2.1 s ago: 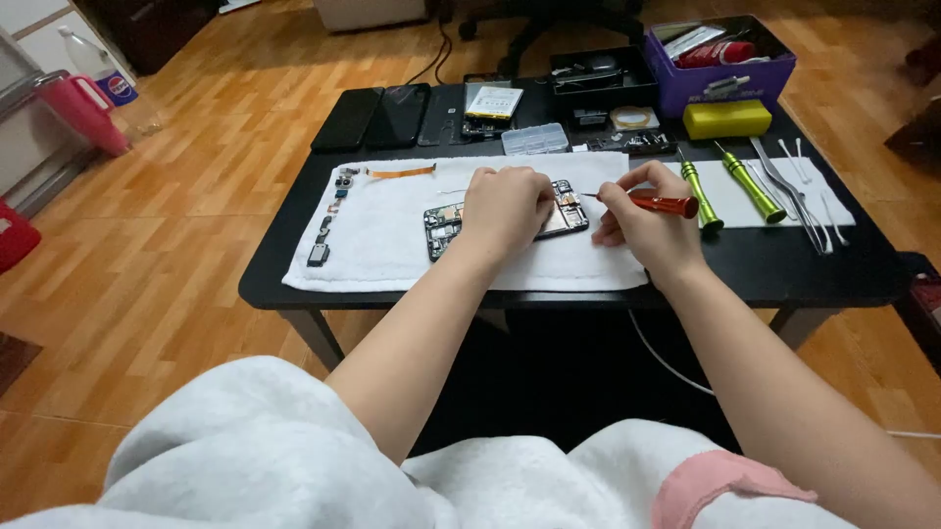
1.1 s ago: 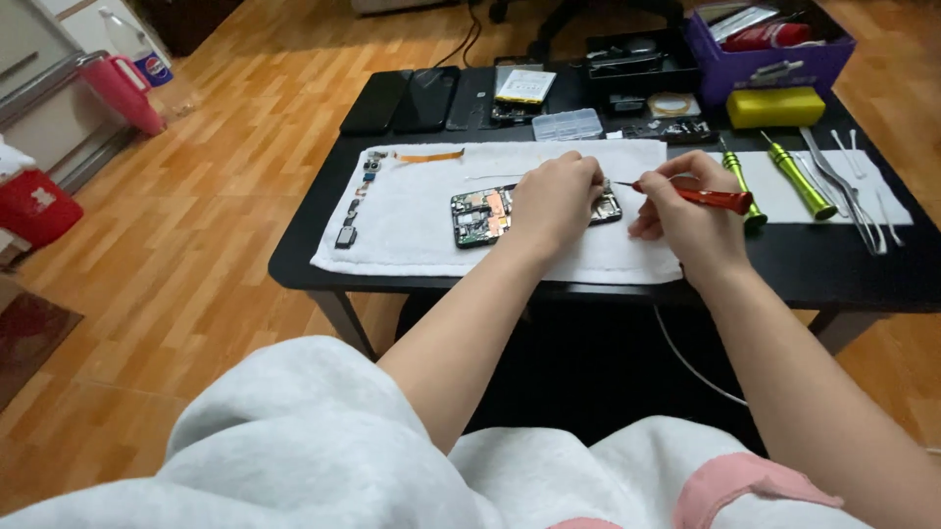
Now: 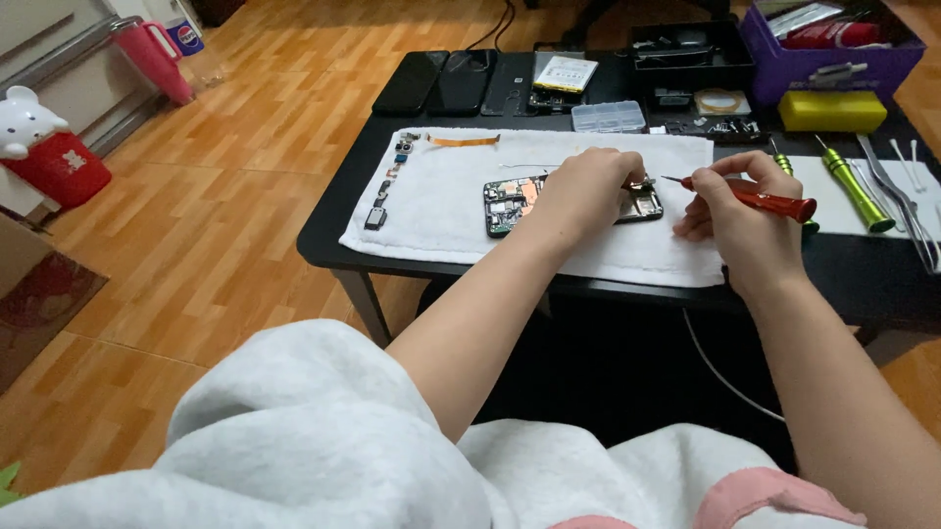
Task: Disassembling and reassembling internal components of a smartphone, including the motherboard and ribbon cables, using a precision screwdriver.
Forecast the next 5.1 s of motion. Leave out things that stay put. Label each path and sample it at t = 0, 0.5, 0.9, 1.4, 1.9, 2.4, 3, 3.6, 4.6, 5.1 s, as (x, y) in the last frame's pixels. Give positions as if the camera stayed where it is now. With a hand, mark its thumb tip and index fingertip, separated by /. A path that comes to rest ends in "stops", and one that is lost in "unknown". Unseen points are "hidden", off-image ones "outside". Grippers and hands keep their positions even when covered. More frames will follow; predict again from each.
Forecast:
red precision screwdriver: (756, 198) (756, 198) (757, 199) (755, 196) (751, 194) (748, 194) (752, 192) (750, 193) (749, 194) (579, 222)
orange and silver ribbon cable: (637, 185) (637, 149) (617, 137) hidden hidden hidden hidden (488, 148) (490, 146) hidden
left hand: (616, 196)/(634, 185) (615, 149)/(641, 140) (577, 144)/(617, 140) (534, 131)/(559, 119) (477, 137)/(491, 133) (474, 143)/(496, 140) (482, 154)/(494, 143) (473, 149)/(479, 158) (476, 151)/(491, 136) (536, 134)/(521, 86)
right hand: (693, 169)/(701, 177) (693, 172)/(699, 178) (696, 170)/(701, 178) (692, 170)/(698, 177) (689, 175)/(694, 173) (687, 176)/(692, 174) (689, 175)/(694, 172) (688, 176)/(694, 172) (688, 176)/(694, 174) (519, 222)/(505, 148)

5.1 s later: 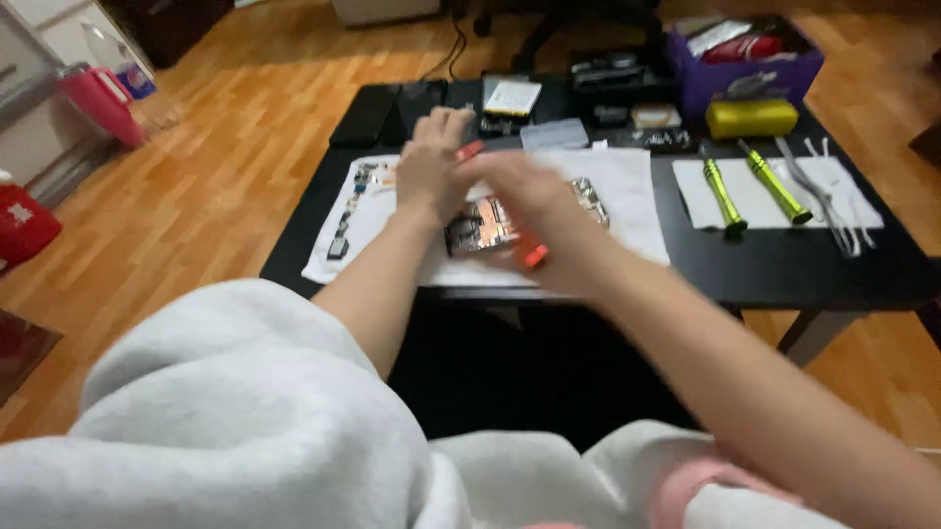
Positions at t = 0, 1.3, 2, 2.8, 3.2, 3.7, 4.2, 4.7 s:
red precision screwdriver: (526, 244) (521, 205) (515, 186) (586, 220) (574, 234) (564, 250) (552, 266) (549, 270)
left hand: (487, 162)/(469, 119) (702, 349)/(741, 281) (803, 331)/(840, 297) (465, 203)/(462, 173) (478, 210)/(485, 192) (487, 208)/(491, 193) (485, 208)/(485, 188) (484, 206)/(484, 188)
right hand: (472, 248)/(450, 182) (485, 172)/(490, 203) (476, 172)/(485, 171) (530, 210)/(543, 209) (519, 225)/(534, 225) (515, 235)/(527, 237) (508, 246)/(517, 249) (508, 246)/(517, 240)

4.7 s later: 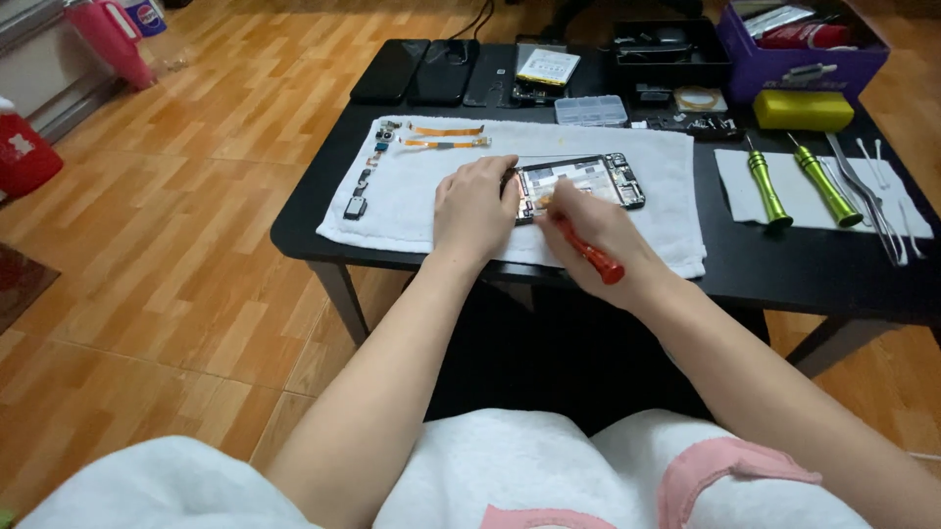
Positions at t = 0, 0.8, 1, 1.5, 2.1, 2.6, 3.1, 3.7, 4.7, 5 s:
red precision screwdriver: (585, 251) (708, 172) (734, 154) (681, 193) (692, 178) stops
smartphone frame with motherboard: (554, 188) (551, 196) (566, 189) (563, 187) (557, 174) (555, 167) (554, 172) (551, 172) (550, 178) (553, 167)
left hand: (513, 179)/(514, 159) (530, 169)/(522, 142) (581, 229)/(550, 142) (576, 224)/(549, 146) (572, 214)/(542, 127) (572, 201)/(536, 120) (565, 211)/(538, 131) (561, 215)/(539, 134) (553, 217)/(520, 199) (559, 213)/(526, 192)
right hand: (539, 223)/(549, 218) (672, 126)/(603, 168) (667, 113)/(644, 136) (691, 206)/(664, 164) (646, 186)/(633, 167) (659, 181)/(632, 147) (639, 167)/(624, 150) (640, 189)/(627, 157) (618, 164)/(618, 170) (631, 189)/(618, 169)

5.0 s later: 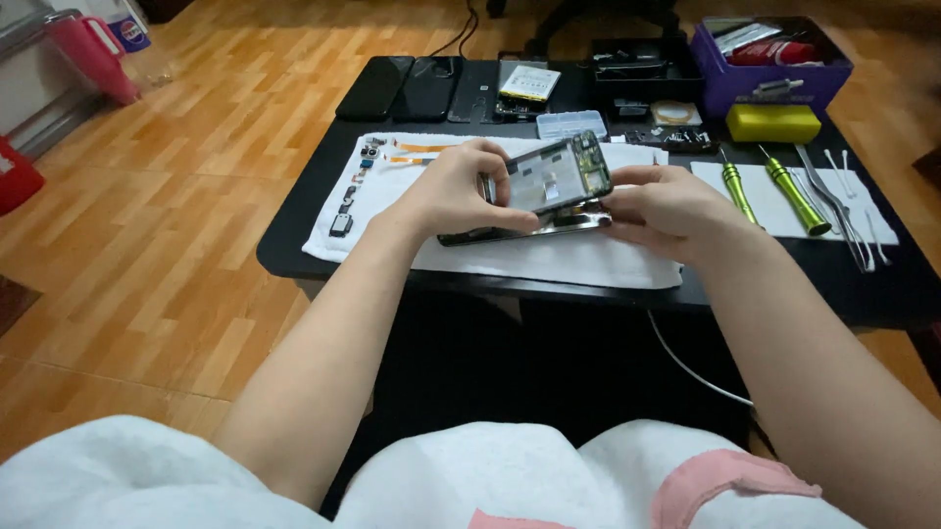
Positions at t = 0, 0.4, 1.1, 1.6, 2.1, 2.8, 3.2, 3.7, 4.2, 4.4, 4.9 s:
red precision screwdriver: (658, 195) (658, 195) (658, 195) (658, 195) (658, 195) (658, 195) (662, 210) (657, 182) (614, 227) (615, 231) (634, 268)
smartphone frame with motherboard: (531, 184) (531, 115) (415, 54) (401, 63) (399, 69) (491, 139) (495, 203) (493, 216) stops
silver-backed phone display panel: (541, 228) (526, 218) (459, 195) (443, 191) (469, 202) (608, 202) (601, 206) (601, 206) (601, 206) (601, 206) (600, 199)
left hand: (538, 227)/(507, 207) (530, 157)/(492, 141) (426, 64)/(399, 79) (412, 81)/(387, 96) (410, 80)/(387, 97) (498, 180)/(463, 131) (505, 250)/(482, 190) (512, 249)/(492, 182) (457, 185)/(447, 176) (543, 245)/(512, 181) (531, 254)/(515, 184)
right hand: (607, 203)/(596, 183) (606, 216)/(596, 190) (534, 199)/(524, 172) (513, 201)/(513, 175) (549, 179)/(552, 148) (633, 131)/(632, 133) (642, 182)/(657, 156) (677, 168)/(652, 118) (617, 191)/(580, 177) (625, 185)/(591, 180) (566, 258)/(607, 194)

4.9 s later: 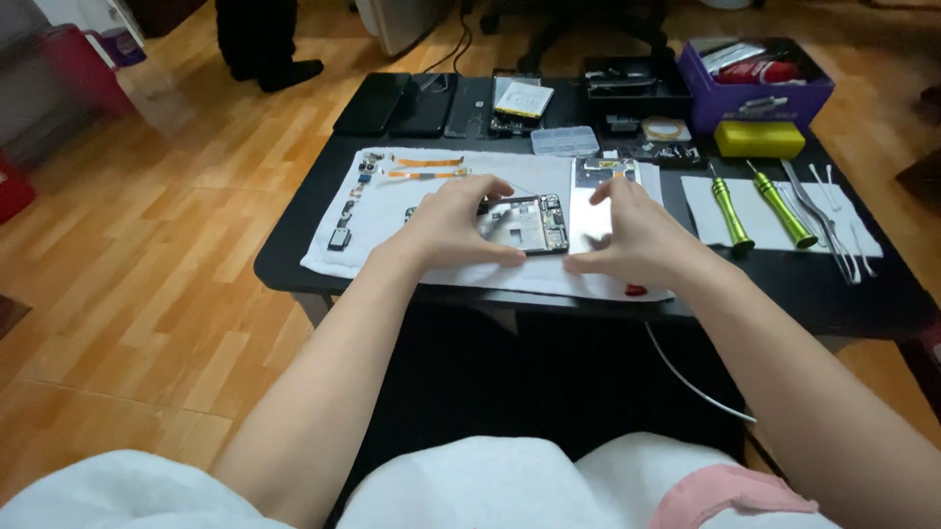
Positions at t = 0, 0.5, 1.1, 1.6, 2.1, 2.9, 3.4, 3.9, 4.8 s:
red precision screwdriver: (632, 279) (641, 221) (570, 218) stops
silver-backed phone display panel: (597, 210) (621, 219) (618, 230) (627, 221) (627, 229) stops
thin antenna wire: (509, 182) (509, 182) (509, 182) (509, 182) (509, 182) (496, 206) (488, 209) stops
left hand: (527, 264)/(511, 194) (546, 254)/(520, 195) (553, 269)/(536, 182) (546, 272)/(525, 192) (551, 272)/(525, 186) (548, 274)/(520, 185) (551, 275)/(521, 179) (553, 271)/(521, 175) (554, 271)/(521, 170)
right hand: (562, 268)/(601, 204) (621, 203)/(609, 164) (564, 179)/(567, 155) (580, 212)/(646, 187) (560, 205)/(560, 192) (540, 209)/(539, 212) (535, 201)/(538, 210) (532, 215)/(527, 191) (543, 215)/(527, 190)

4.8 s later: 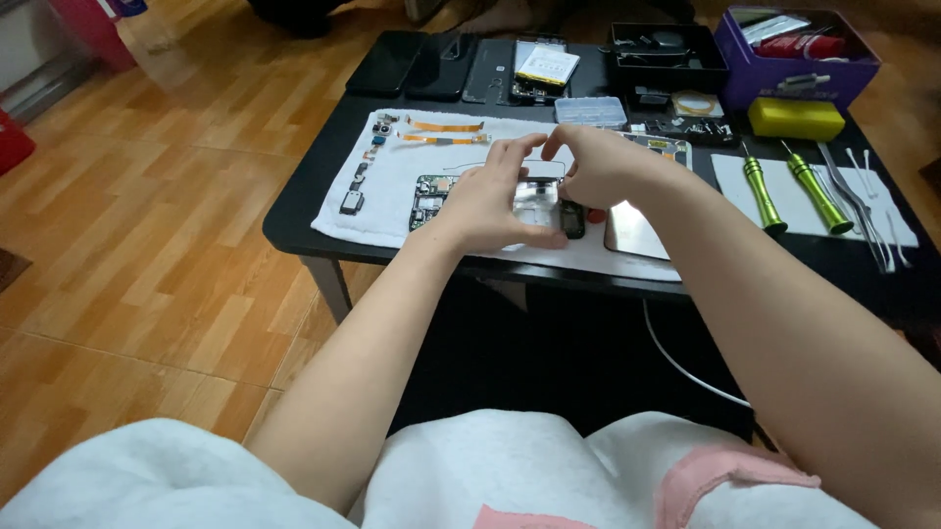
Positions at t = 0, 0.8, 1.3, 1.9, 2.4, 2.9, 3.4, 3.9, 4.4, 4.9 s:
thin antenna wire: (535, 162) (562, 150) (587, 124) (590, 122) (576, 120) (573, 91) (568, 99) (563, 109) (573, 118) hidden
left hand: (574, 248)/(546, 139) (544, 155)/(550, 146) (537, 126)/(545, 121) (524, 114)/(524, 115) (516, 106)/(515, 110) (520, 79)/(517, 88) (518, 99)/(518, 106) (515, 111)/(514, 113) (531, 99)/(527, 105) (538, 137)/(545, 141)
right hand: (565, 188)/(549, 162) (580, 161)/(578, 160) (639, 128)/(627, 128) (654, 124)/(644, 131) (638, 123)/(630, 131) (630, 90)/(626, 96) (625, 96)/(619, 103) (618, 103)/(618, 108) (633, 105)/(624, 119) (624, 109)/(600, 122)

